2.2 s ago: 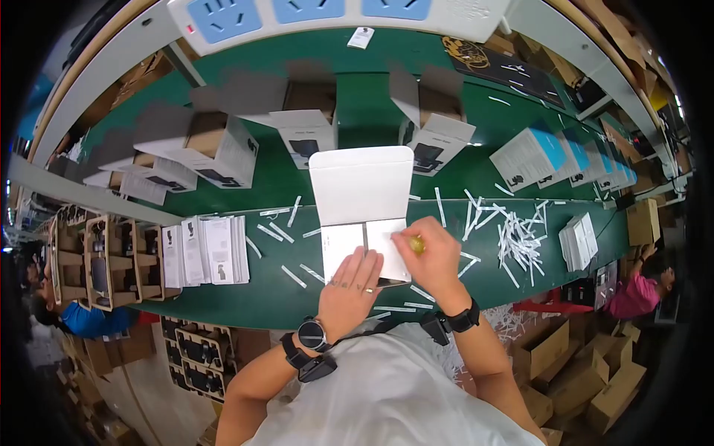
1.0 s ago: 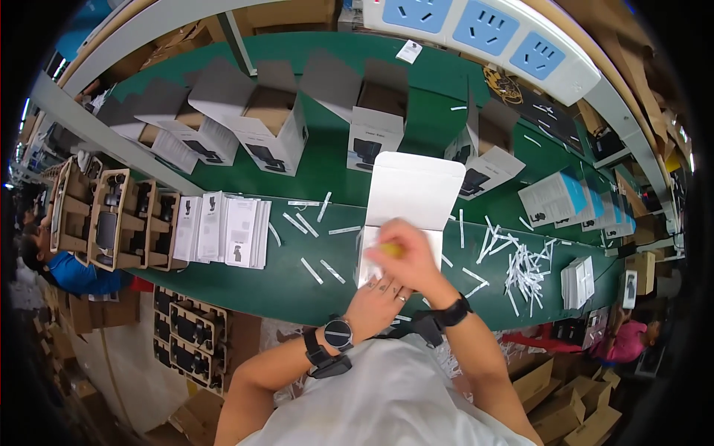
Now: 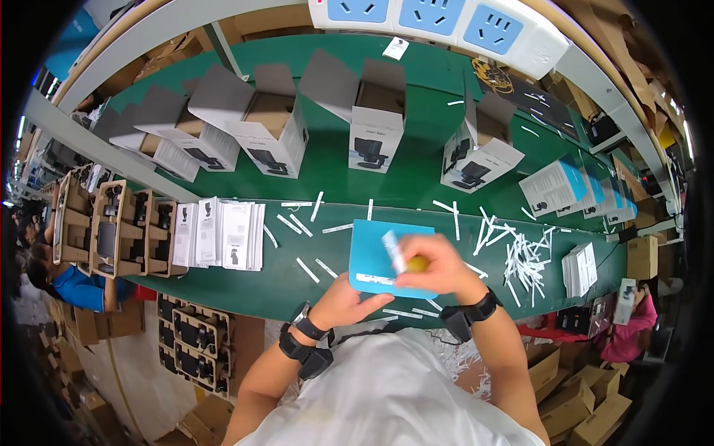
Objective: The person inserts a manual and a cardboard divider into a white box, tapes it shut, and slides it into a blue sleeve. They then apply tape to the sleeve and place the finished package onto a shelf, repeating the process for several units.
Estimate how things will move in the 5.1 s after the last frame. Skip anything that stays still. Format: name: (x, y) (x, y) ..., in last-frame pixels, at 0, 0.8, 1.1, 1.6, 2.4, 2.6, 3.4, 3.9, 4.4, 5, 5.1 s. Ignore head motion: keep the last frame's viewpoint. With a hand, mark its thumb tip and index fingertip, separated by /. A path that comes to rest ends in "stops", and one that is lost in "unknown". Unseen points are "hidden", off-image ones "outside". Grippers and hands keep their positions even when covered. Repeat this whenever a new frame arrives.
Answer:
white product box with blue lid: (393, 259) (383, 257) (379, 255) (372, 248) (427, 239) (520, 236) (539, 159) stops
white product box with blue lid: (480, 151) (480, 151) (480, 151) (480, 151) (480, 151) (480, 151) (410, 226) (430, 240) (394, 240) (374, 248) (372, 245)
small yellow tool: (416, 264) (483, 251) (452, 299) hidden hidden hidden (460, 240) (452, 270) (443, 300) (448, 296) (435, 290)
white folded manual: hidden hidden hidden hidden hidden hidden hidden (231, 226) (207, 218) hidden hidden
white tape backing strip: (375, 279) (486, 258) hidden hidden hidden hidden hidden hidden hidden hidden hidden
left hand: (389, 302)/(391, 284) (372, 291)/(371, 268) (361, 292)/(354, 252) (345, 285)/(352, 258) (396, 272)/(407, 213) (458, 216)/(476, 184) (375, 250)/(392, 238) (253, 240)/(244, 230) (213, 224)/(215, 227) (336, 256)/(308, 222) (339, 256)/(319, 221)
right hand: (394, 286)/(399, 270) (509, 221)/(490, 229) (423, 304)/(442, 262) (402, 288)/(405, 271) (417, 277)/(426, 233) (507, 264)/(528, 237) (446, 236)/(460, 220) (453, 251)/(456, 245) (425, 297)/(427, 292) (431, 288)/(434, 271) (412, 290)/(422, 256)

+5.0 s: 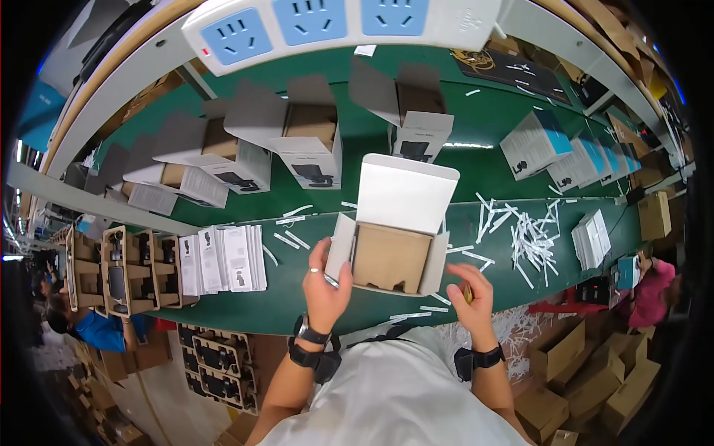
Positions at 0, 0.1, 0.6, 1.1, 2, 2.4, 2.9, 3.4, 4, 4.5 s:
white product box with blue lid: (392, 254) (389, 251) (389, 250) (392, 252) (392, 263) (386, 261) (385, 259) (382, 257) (377, 259) (375, 259)
small yellow tool: (467, 293) (454, 290) (454, 259) (407, 249) hidden hidden hidden hidden hidden (382, 268)
left hand: (356, 270)/(325, 241) (359, 268)/(336, 237) (396, 294)/(408, 264) (403, 293)/(405, 270) (382, 299)/(381, 270) (372, 301)/(371, 280) (363, 302)/(364, 282) (359, 302)/(360, 282) (353, 305)/(353, 282) (343, 302)/(344, 280)
right hand: (450, 287)/(451, 270) (432, 292)/(438, 260) (441, 248)/(447, 248) (392, 243)/(402, 241) (389, 268)/(388, 259) (380, 277)/(376, 267) (374, 286)/(365, 277) (369, 279)/(361, 269) (359, 285)/(350, 270) (354, 286)/(355, 259)

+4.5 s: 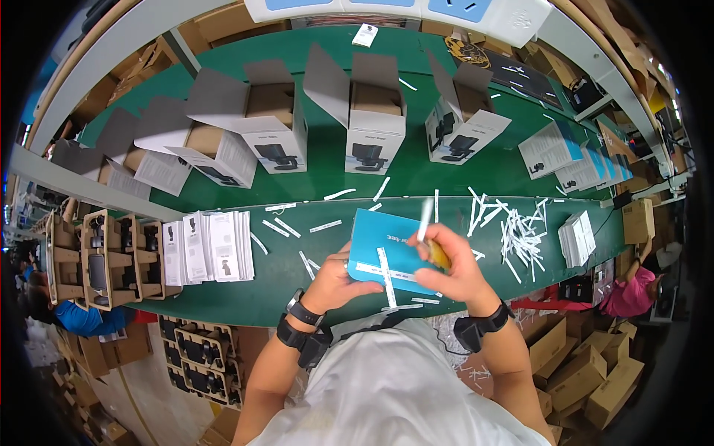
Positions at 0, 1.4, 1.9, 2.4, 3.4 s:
white product box with blue lid: (393, 251) (322, 243) (325, 240) (349, 240) (448, 232)
small yellow tool: (438, 255) hidden (496, 268) (408, 290) hidden
white tape backing strip: (384, 272) (377, 271) (513, 287) hidden hidden
left hand: (381, 294)/(383, 271) (364, 287)/(368, 269) (359, 282)/(356, 260) (338, 280)/(340, 258) (310, 270)/(326, 242)
right hand: (410, 275)/(408, 247) (378, 262)/(380, 255) (474, 258)/(468, 249) (388, 280)/(391, 260) (414, 276)/(424, 229)

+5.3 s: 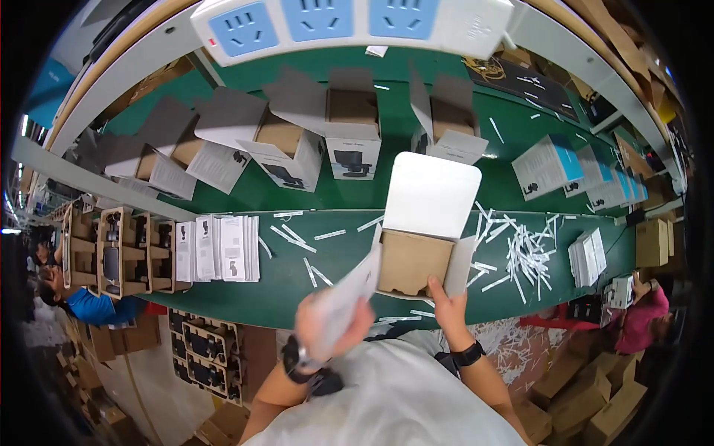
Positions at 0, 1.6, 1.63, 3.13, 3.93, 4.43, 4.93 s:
white product box with blue lid: (419, 259) (401, 251) (400, 252) (388, 257) (380, 273) (373, 267) (368, 264)
small yellow tool: hidden (457, 264) (456, 265) (445, 255) (392, 284) hidden hidden
left hand: (338, 297)/(329, 272) (407, 296)/(420, 272) (405, 296)/(419, 272) (390, 306)/(402, 276) (362, 305)/(367, 291) (350, 298)/(342, 249) (337, 297)/(346, 281)
right hand: (434, 277)/(438, 265) (446, 253)/(452, 252) (445, 254)/(451, 254) (462, 217)/(432, 231) (378, 297)/(383, 289) (388, 310)/(401, 284) (389, 302)/(392, 287)

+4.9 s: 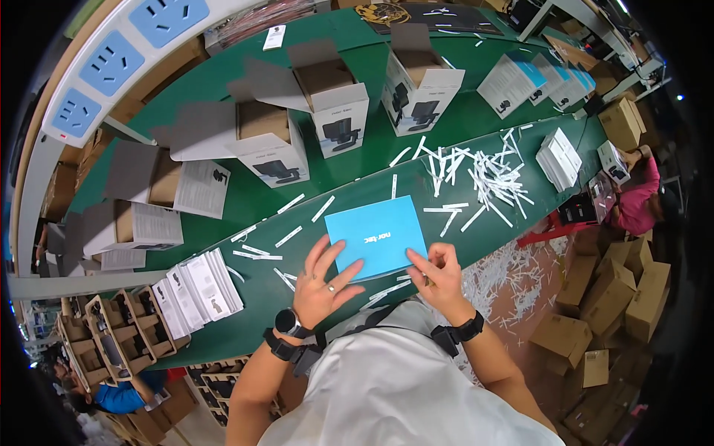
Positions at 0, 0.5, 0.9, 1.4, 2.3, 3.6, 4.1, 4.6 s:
white product box with blue lid: (376, 239) (359, 237) (404, 206) (536, 156) (405, 89) stops
white product box with blue lid: (421, 91) (421, 91) (421, 91) (420, 106) (429, 224) (340, 247) (335, 245) (334, 246)
small yellow tool: hidden hidden hidden hidden (497, 239) hidden (395, 242) (360, 246)
left hand: (358, 286)/(363, 265) (363, 276)/(366, 246) (367, 199)/(367, 157) (401, 130)/(410, 128) (195, 311)/(182, 309) (296, 280)/(260, 256) (355, 292)/(351, 257) (350, 293)/(344, 260)
right hand: (411, 269)/(410, 251) (390, 271)/(381, 245) (404, 257)/(408, 203) (512, 183)/(544, 172) (483, 248)/(480, 219) (409, 248)/(402, 238) (381, 237)/(385, 228) (346, 241)/(352, 234)

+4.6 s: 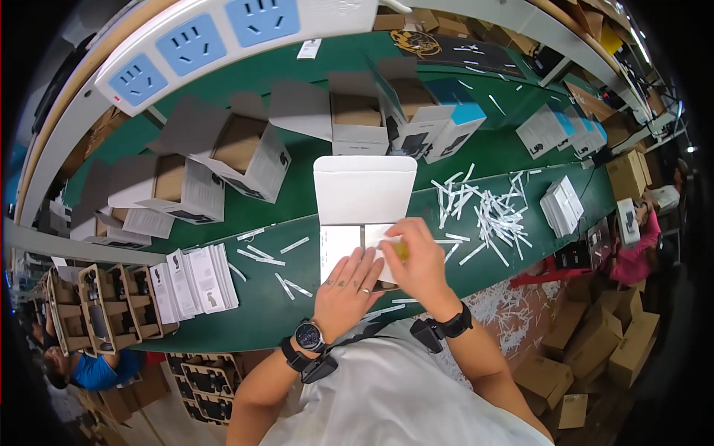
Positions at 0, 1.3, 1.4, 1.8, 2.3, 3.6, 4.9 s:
white product box with blue lid: (361, 250) (363, 248) (362, 249) (361, 263) (348, 265) (326, 265) (305, 135)
small yellow tool: (400, 250) (332, 248) (335, 261) (340, 270) (345, 281) hidden hidden
white tape backing strip: hidden hidden hidden (356, 291) (332, 292) hidden hidden
left hand: (378, 292)/(382, 260) (376, 299)/(372, 280) (374, 298)/(372, 274) (369, 308)/(361, 270) (348, 312)/(345, 285) (313, 306)/(322, 289) (328, 142)/(310, 120)
right hand: (389, 243)/(396, 238) (321, 252)/(326, 242) (329, 260)/(331, 243) (380, 239)/(365, 236) (338, 287)/(340, 278) (356, 300)/(351, 289) (449, 124)/(453, 122)

